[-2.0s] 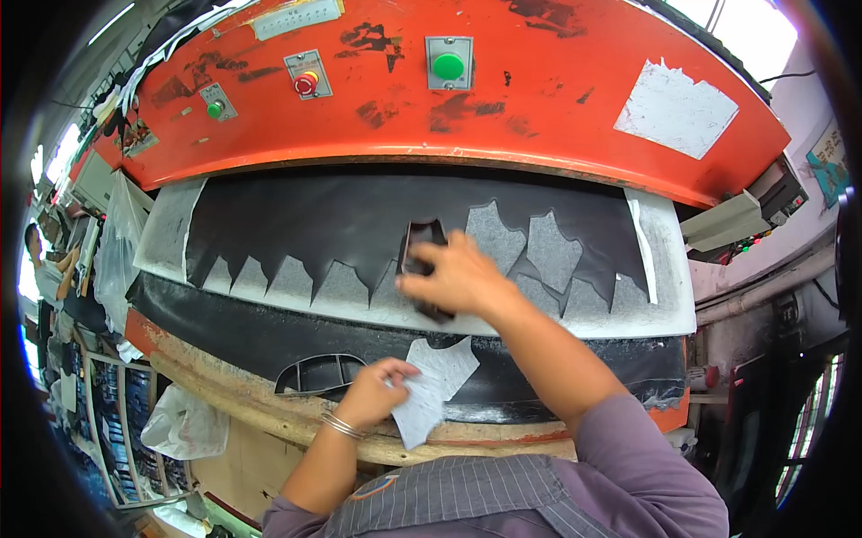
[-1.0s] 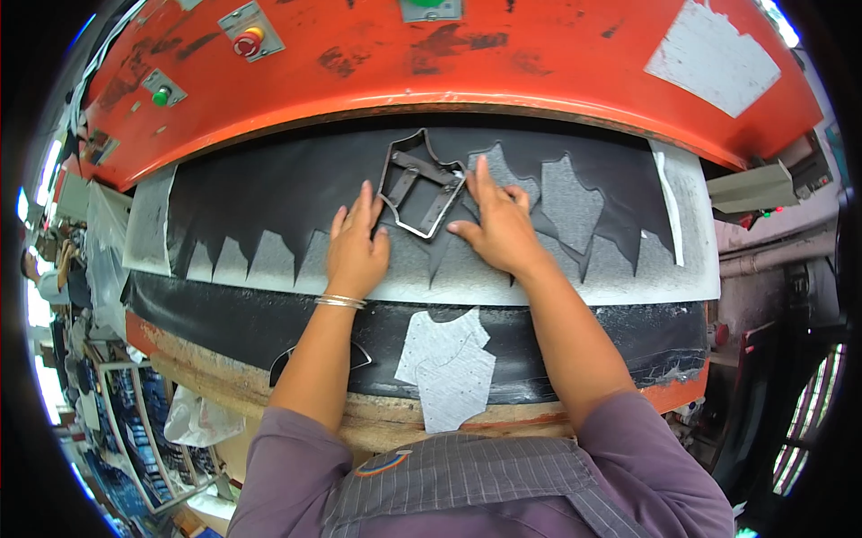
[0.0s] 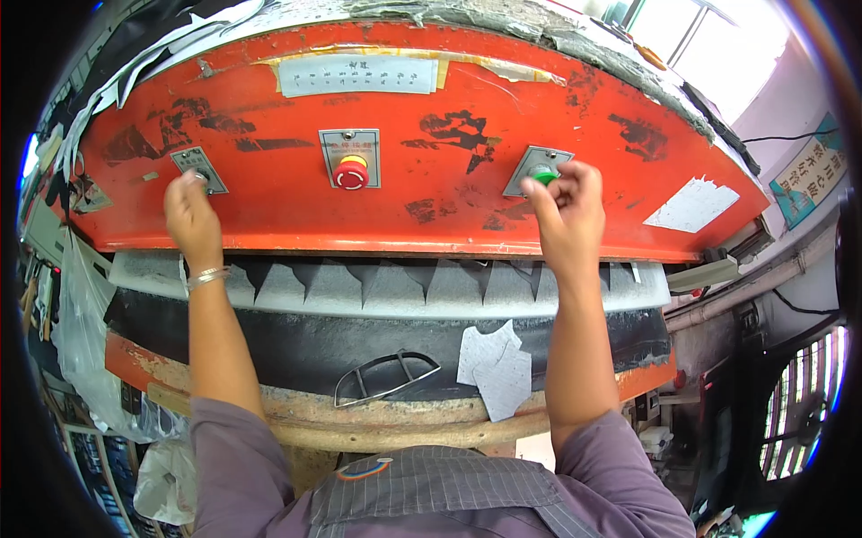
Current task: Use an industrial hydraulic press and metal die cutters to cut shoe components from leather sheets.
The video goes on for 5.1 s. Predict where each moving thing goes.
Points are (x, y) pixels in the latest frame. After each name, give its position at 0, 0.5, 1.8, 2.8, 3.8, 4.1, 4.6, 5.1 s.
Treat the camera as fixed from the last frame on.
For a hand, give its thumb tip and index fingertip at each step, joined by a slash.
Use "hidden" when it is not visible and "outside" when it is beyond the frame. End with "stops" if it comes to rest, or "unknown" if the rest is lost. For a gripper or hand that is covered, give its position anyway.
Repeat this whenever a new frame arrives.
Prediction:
angular metal cutting die: hidden hidden (530, 325) (428, 277) (422, 250) (418, 249) (409, 287) hidden
black cut leather piece: hidden hidden hidden (474, 421) (476, 399) stops
left hand: (185, 174)/(197, 186) (397, 415)/(394, 408) (537, 329)/(535, 308) (464, 418)/(460, 395) (388, 294)/(375, 249) (390, 295)/(375, 254) (222, 229)/(229, 225) (376, 409)/(374, 399)
right hand: (530, 182)/(557, 169) (427, 430)/(425, 399) (516, 373)/(529, 323) (411, 283)/(416, 260) (456, 287)/(468, 237) (456, 288)/(468, 238) (536, 214)/(553, 195) (429, 428)/(435, 398)

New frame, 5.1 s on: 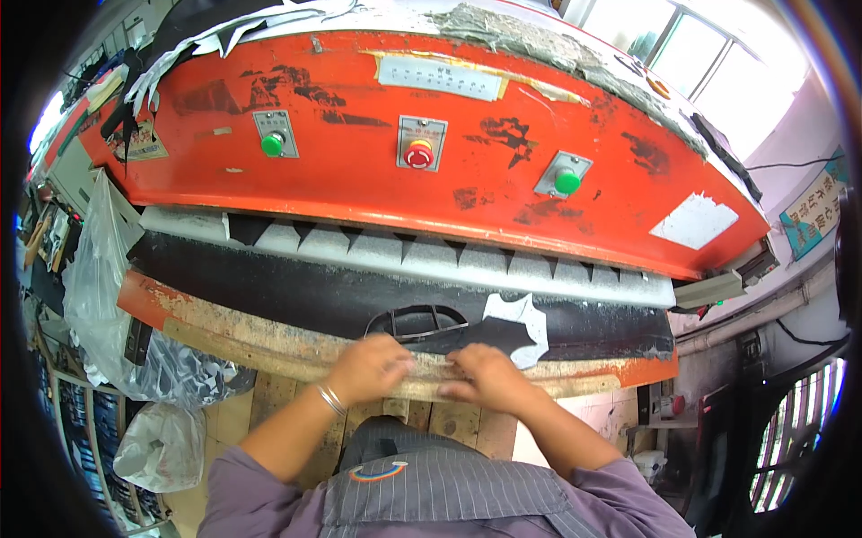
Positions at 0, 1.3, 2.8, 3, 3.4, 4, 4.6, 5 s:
angular metal cutting die: hidden (491, 254) (393, 211) (394, 209) (396, 207) hidden hidden (382, 221)
left hand: (405, 357)/(404, 349) (464, 276)/(448, 250) (363, 255)/(359, 209) (365, 254)/(362, 209) (362, 252)/(359, 207) (314, 136)/(296, 150) (338, 358)/(335, 350) (330, 373)/(326, 372)
right hand: (450, 383)/(457, 356) (482, 286)/(483, 258) (404, 263)/(444, 205) (407, 262)/(447, 204) (406, 258)/(447, 202) (593, 136)/(637, 145) (369, 377)/(371, 357) (370, 309)/(383, 285)

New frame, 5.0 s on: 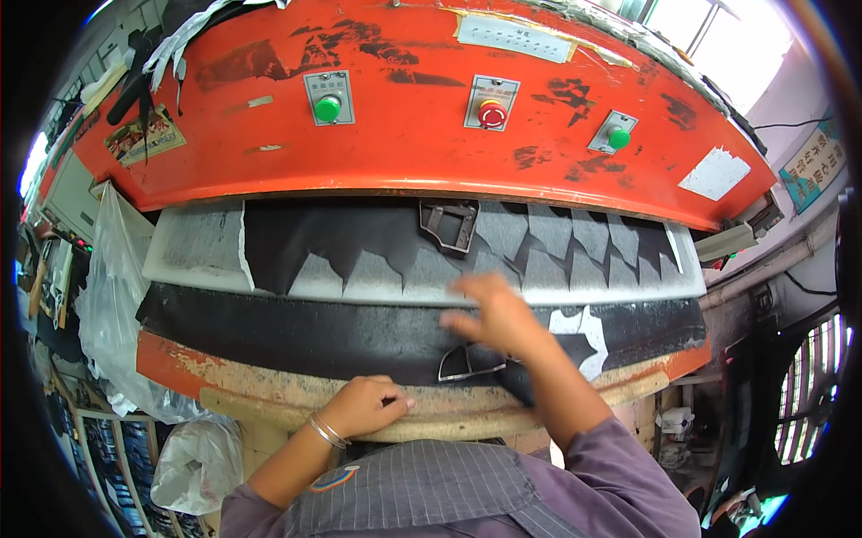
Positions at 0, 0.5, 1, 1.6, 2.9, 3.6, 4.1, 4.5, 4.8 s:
angular metal cutting die: (448, 225) (473, 227) (417, 254) (385, 221) (382, 275) (382, 275) (382, 275) (352, 213) (341, 278)
black leather piece with gray back: (517, 383) (517, 383) (517, 383) (517, 383) (517, 383) (534, 318) hidden hidden hidden
gray-backed cut leather piece: hidden hidden (421, 363) (462, 389) stops
left hand: (411, 400)/(403, 398) (445, 292)/(432, 252) (435, 377)/(428, 340) (369, 276)/(342, 232) (317, 164)/(312, 173) (353, 332)/(348, 333) (344, 409)/(341, 405) (352, 276)/(359, 259) (381, 278)/(399, 250)
right hand: (449, 324)/(457, 295) (469, 270)/(487, 235) (413, 286)/(431, 264) (407, 280)/(437, 204) (700, 163)/(723, 171) (536, 331)/(535, 309) (397, 270)/(421, 209) (385, 257)/(400, 211) (384, 329)/(400, 266)

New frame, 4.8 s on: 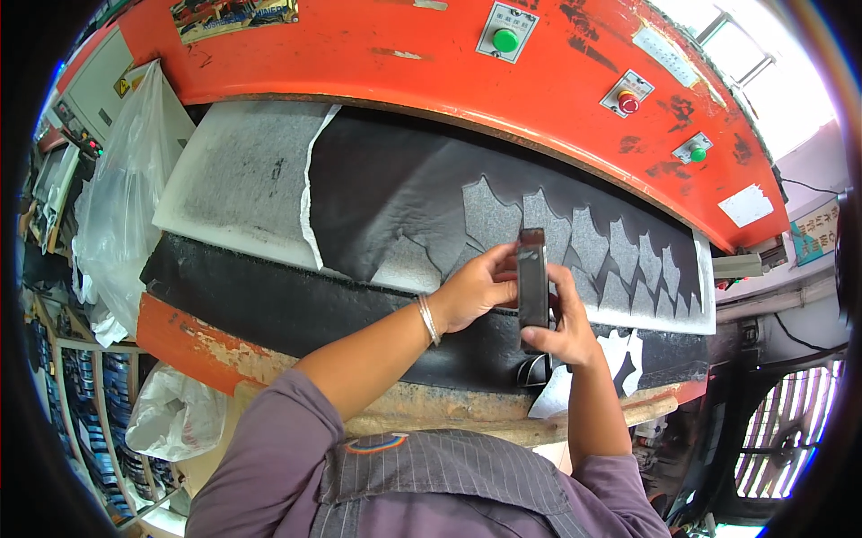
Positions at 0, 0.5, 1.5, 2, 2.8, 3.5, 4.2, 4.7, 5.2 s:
angular metal cutting die: (533, 289) (451, 311) (434, 196) (451, 188) hidden hidden (415, 196) (448, 243) (341, 215)
gray-backed cut leather piece: hidden hidden hidden hidden hidden hidden hidden (445, 266) (410, 371)
left hand: (526, 281)/(533, 248) (447, 326)/(453, 275) (408, 270)/(395, 228) (409, 261)/(400, 214) (585, 160)/(563, 164) (413, 380)/(399, 382) (393, 252)/(399, 242) (444, 280)/(447, 260) (333, 272)/(321, 242)
right hand: (525, 335)/(536, 267) (449, 357)/(469, 285) (448, 258)/(485, 177) (463, 248)/(490, 172) (755, 204)/(758, 211) (611, 210)/(644, 169) (428, 243)/(435, 198) (453, 307)/(459, 263) (347, 253)/(365, 198)

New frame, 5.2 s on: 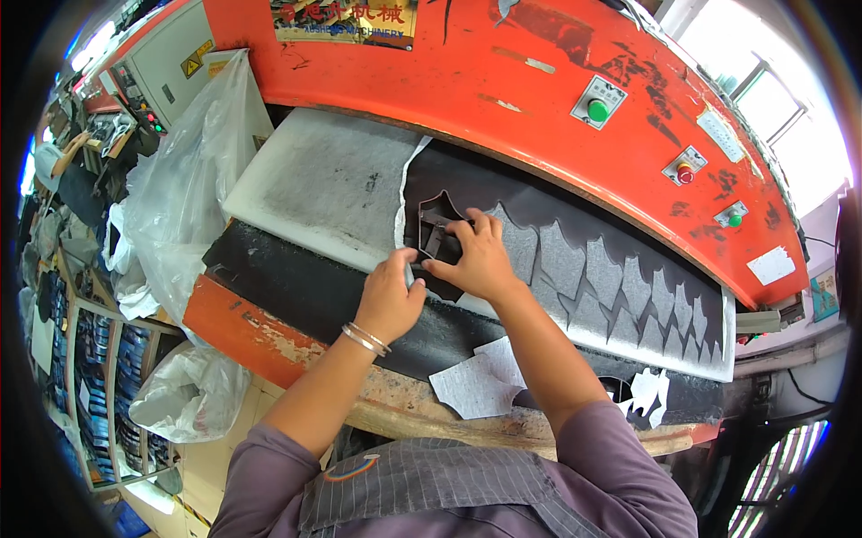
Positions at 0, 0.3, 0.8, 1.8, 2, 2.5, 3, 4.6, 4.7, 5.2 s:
angular metal cutting die: (442, 235) (450, 230) (451, 230) hidden hidden (463, 229) (501, 291) (670, 407) stops
gray-backed cut leather piece: (644, 389) (644, 389) (644, 389) (644, 389) (644, 389) (644, 389) (644, 389) (631, 394) (624, 400) (626, 387)
gray-backed cut leather piece: (624, 406) (624, 406) (624, 406) (624, 406) (624, 406) hidden hidden (626, 441) (627, 447) (616, 451)
left hand: (422, 286)/(415, 257) (414, 277)/(407, 240) (413, 280)/(405, 242) (513, 305)/(496, 311) (482, 330)/(471, 328) (454, 366)/(444, 366) (432, 336)/(423, 294) (594, 434)/(593, 414) (602, 438)/(604, 407) (597, 437)/(586, 390)
right hand: (435, 271)/(457, 223) (466, 291)/(500, 213) (466, 290)/(500, 213) (752, 265)/(755, 260) (664, 227)/(681, 206) (470, 281)/(486, 235) (503, 319)/(491, 291) (621, 407)/(640, 378) (621, 415)/(635, 386) (622, 428)/(619, 407)

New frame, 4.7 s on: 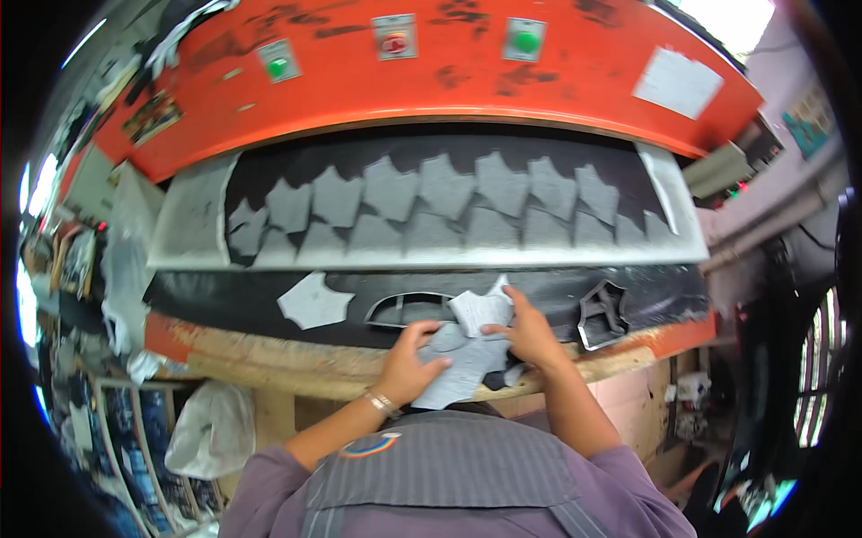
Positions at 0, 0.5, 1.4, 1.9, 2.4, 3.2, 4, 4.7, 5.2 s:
curved half-moon metal die: (409, 311) (392, 309) (669, 200) (680, 201) (666, 160) (675, 139) (675, 139) (675, 139) (656, 160)
gray-backed cut leather piece: (481, 309) (477, 291) (477, 291) (477, 291) (477, 291) (477, 291) (477, 291) (468, 276) (279, 307)
gray-backed cut leather piece: (458, 369) (359, 363) hidden hidden hidden hidden hidden hidden hidden
left hand: (450, 362)/(437, 321) (392, 354)/(374, 299) (431, 298)/(403, 262) (541, 336)/(518, 301) (531, 338)/(515, 309) (429, 222)/(398, 204) (511, 269)/(505, 262) (531, 281)/(515, 250) (320, 311)/(293, 295)
right hand: (486, 330)/(509, 289) (431, 340)/(413, 312) (655, 236)/(641, 223) (662, 246)/(674, 226) (650, 203)/(655, 178) (649, 189)/(661, 163) (558, 291)/(556, 266) (635, 179)/(644, 162) (653, 175)/(655, 166)

